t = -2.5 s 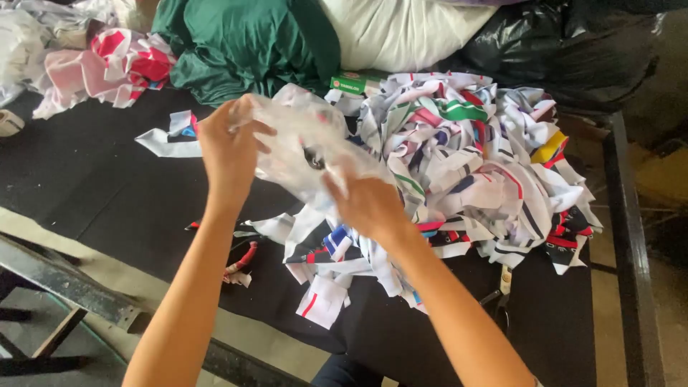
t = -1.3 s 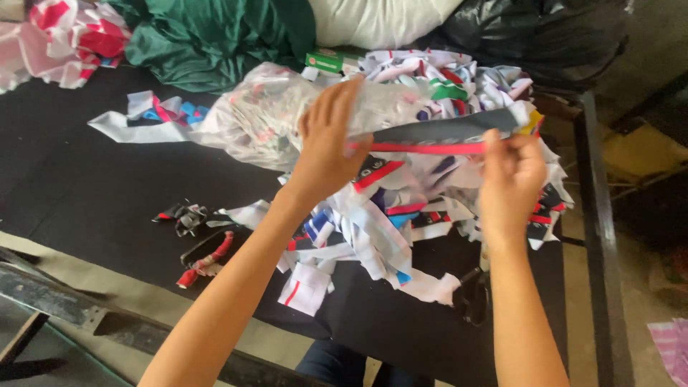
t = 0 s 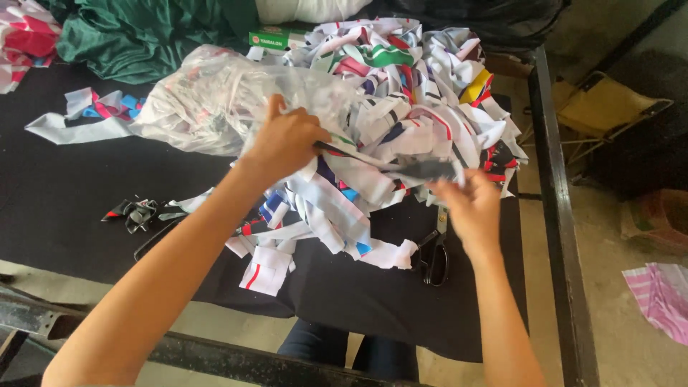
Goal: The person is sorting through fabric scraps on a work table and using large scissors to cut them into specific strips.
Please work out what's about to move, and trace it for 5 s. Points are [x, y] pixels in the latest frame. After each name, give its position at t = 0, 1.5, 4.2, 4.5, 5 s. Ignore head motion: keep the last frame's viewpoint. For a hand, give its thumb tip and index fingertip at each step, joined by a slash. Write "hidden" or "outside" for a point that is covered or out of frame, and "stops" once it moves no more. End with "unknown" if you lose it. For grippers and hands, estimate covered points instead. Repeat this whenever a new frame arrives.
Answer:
black and red striped fabric sheet: [497, 163] [461, 218] [600, 34] [454, 188] [435, 215]
narrow black and red fabric strip: [376, 161] [295, 99] stops
left hand: [314, 152]/[321, 146] [332, 159]/[334, 151] outside/[314, 11] [338, 257]/[372, 237] [348, 207]/[345, 193]
right hand: [437, 179]/[444, 174] [627, 227]/[631, 228] outside [620, 298]/[622, 268] [569, 291]/[579, 268]

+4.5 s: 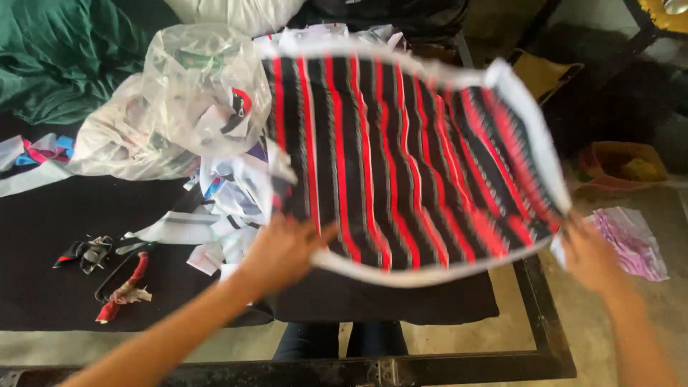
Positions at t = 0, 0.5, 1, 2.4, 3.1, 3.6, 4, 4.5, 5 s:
black and red striped fabric sheet: [403, 167] [387, 192] [399, 184] [415, 152] [406, 177] [407, 165] [403, 167] [400, 162] [400, 162]
large black scissors: [400, 244] [400, 244] [400, 244] [400, 244] [400, 244] [400, 244] [400, 244] [412, 278] [410, 287]
small white fabric scrap: hidden hidden hidden hidden hidden hidden hidden [368, 295] [400, 301]
left hand: [308, 250]/[336, 225] [307, 200]/[301, 187] [360, 112]/[344, 75] [362, 217]/[347, 192] [323, 271]/[323, 253] [338, 270]/[337, 254] [321, 268]/[325, 253] [332, 276]/[334, 252] [408, 346]/[414, 309]
right hand: [561, 236]/[558, 211] [514, 236]/[518, 214] [452, 178]/[468, 169] [364, 218]/[364, 186] [428, 279]/[429, 261] [408, 272]/[412, 278] [383, 287]/[392, 268] [398, 306]/[421, 296] [409, 307]/[410, 301]

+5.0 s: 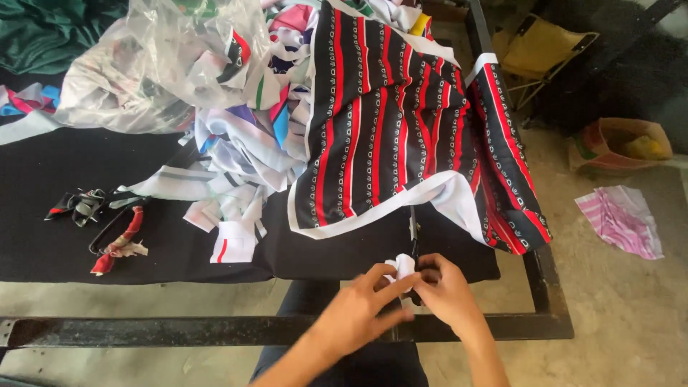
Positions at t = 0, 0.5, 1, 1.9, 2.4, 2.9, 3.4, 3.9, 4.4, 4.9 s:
black and red striped fabric sheet: [403, 129] [403, 129] [403, 129] [403, 129] [403, 129] [417, 146] [419, 148] [423, 150] [418, 131] [417, 124]
large black scissors: [414, 253] [412, 249] [411, 247] [495, 266] [451, 113] [514, 176] [466, 142] [472, 136] [456, 147] [497, 138]
small white fabric scrap: [402, 269] [390, 269] [402, 272] [497, 341] [429, 150] [480, 222] [437, 168] [444, 170] [426, 204] [488, 207]
left hand: [410, 312]/[417, 275] [387, 298]/[390, 292] [381, 280]/[388, 269] [343, 213]/[334, 177] [353, 227]/[332, 171] [353, 240]/[341, 186] [365, 236]/[344, 192] [390, 89]/[375, 43] [386, 59]/[365, 18] [379, 50]/[357, 16]
right hand: [411, 276]/[412, 270] [405, 266]/[410, 259] [407, 267]/[398, 272] [544, 292]/[494, 283] [431, 137]/[410, 139] [467, 200]/[448, 197] [426, 151]/[404, 148] [425, 151]/[410, 152] [408, 177]/[399, 181] [468, 174]/[465, 182]

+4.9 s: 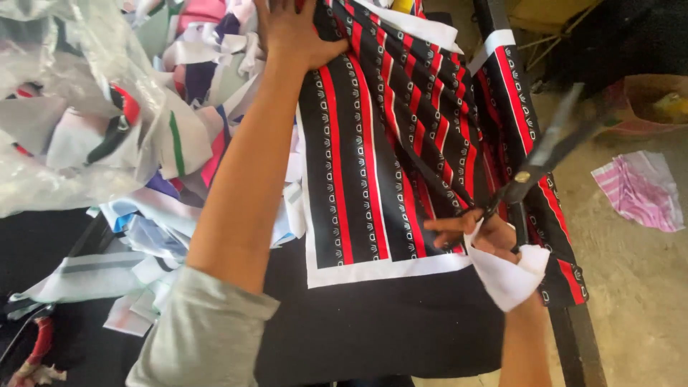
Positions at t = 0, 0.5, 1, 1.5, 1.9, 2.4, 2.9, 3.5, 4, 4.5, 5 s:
black and red striped fabric sheet: [409, 145] [416, 160] stops
narrow black and red fabric strip: [118, 116] [118, 116] [128, 155] [172, 209] [172, 209] [167, 226] [224, 259] [250, 229] [280, 231] [282, 232] [282, 215]
large black scissors: [521, 178] [477, 177] [481, 202] [485, 206] [477, 199] [475, 192] [492, 221] [458, 189] [470, 187] [476, 188] [496, 197]
small white fabric scrap: [509, 273] [450, 229] [448, 243] [451, 249] [448, 243] [450, 233] [440, 281] [416, 248] [434, 236] [435, 243] [450, 242]
left hand: [349, 42]/outside [347, 305]/[339, 245] [150, 182]/[128, 171] [352, 301]/[357, 258] [255, 257]/[269, 229] [314, 231]/[310, 230] [375, 221]/[377, 216] [385, 250]/[382, 221] [339, 248]/[344, 205] [323, 241]/[330, 203] [296, 206]/[254, 192]
right hand: [480, 221]/[476, 236] [429, 207]/[412, 200] [434, 223]/[406, 222] [440, 233]/[406, 223] [430, 227]/[399, 222] [434, 218]/[413, 217] [413, 255]/[386, 243] [395, 233]/[401, 221] [400, 244]/[410, 230] [405, 236]/[414, 229] [430, 224]/[429, 232]

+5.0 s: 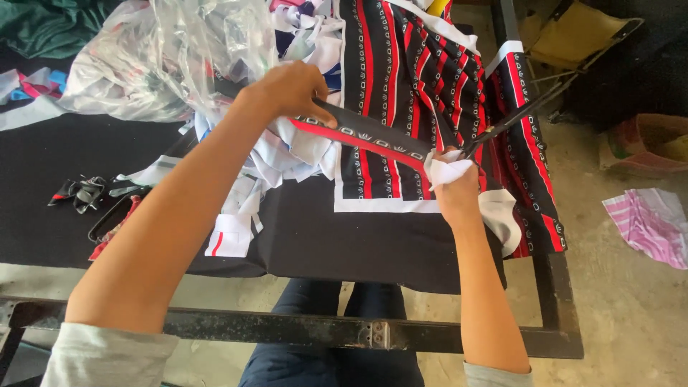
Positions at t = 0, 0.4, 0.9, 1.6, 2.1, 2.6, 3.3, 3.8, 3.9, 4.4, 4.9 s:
clear plastic bag of scraps: [172, 62] [172, 62] [191, 61] [168, 72] stops
black and red striped fabric sheet: [430, 108] [430, 108] [430, 108] [430, 108] [428, 111] [423, 130] [425, 137] [417, 152] [416, 154] [416, 140] [402, 141]
narrow black and red fabric strip: [328, 120] [338, 126] [237, 96] [233, 112] stops
large black scissors: [486, 133] [496, 135] [497, 139] [492, 133] [488, 135] [470, 136] [453, 145] [444, 132] [445, 128] [436, 147] [393, 255]
small white fabric scrap: [448, 171] [457, 168] [460, 169] [464, 186] [469, 185] [452, 192] [451, 199] [450, 187] [451, 183] [443, 199] [434, 359]
left hand: [335, 128]/[307, 112] [339, 137]/[328, 112] [195, 73]/[192, 44] [376, 232]/[372, 185] [348, 207]/[336, 197] [346, 251]/[339, 224] [387, 53]/[373, 52] unknown
right hand: [434, 155]/[433, 164] [440, 154]/[442, 157] [439, 163]/[447, 157] [453, 158]/[448, 160] [468, 155]/[443, 160] [446, 165]/[427, 166] [433, 174]/[418, 178] [435, 162]/[416, 172] [435, 161]/[415, 172] [425, 176]/[412, 182] [429, 314]/[390, 333]

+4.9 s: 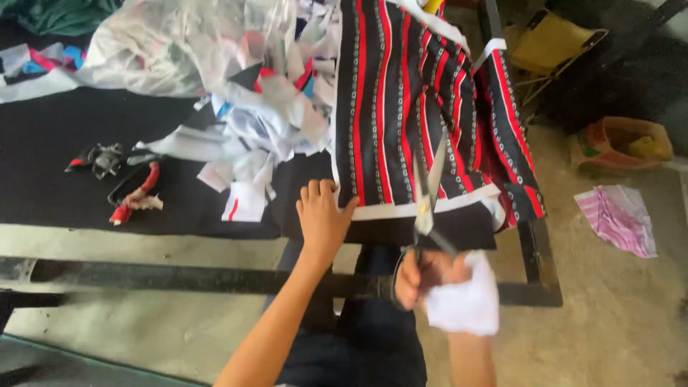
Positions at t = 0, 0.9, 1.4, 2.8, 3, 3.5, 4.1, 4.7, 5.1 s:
black and red striped fabric sheet: [419, 113] [438, 116] [438, 124] [435, 128] stops
large black scissors: [425, 210] [372, 292] [368, 273] [373, 269] [372, 269] [374, 270] [373, 267] stops
small white fabric scrap: [464, 301] [402, 365] [389, 351] [399, 349] [396, 351] [397, 353] [397, 347] stops
left hand: [355, 197]/[335, 190] [351, 195]/[344, 207] [358, 205]/[347, 212] [356, 206]/[343, 214] [355, 206]/[344, 212] [355, 206]/[344, 212] [356, 207]/[343, 213] [351, 201]/[342, 203] [355, 203]/[340, 213]
right hand: [461, 260]/[420, 282] [364, 350]/[368, 367] [359, 325]/[367, 337] [373, 318]/[385, 338] [377, 314]/[379, 337] [374, 315]/[381, 341] [385, 317]/[384, 338] [374, 316]/[385, 339] [379, 316]/[380, 336]

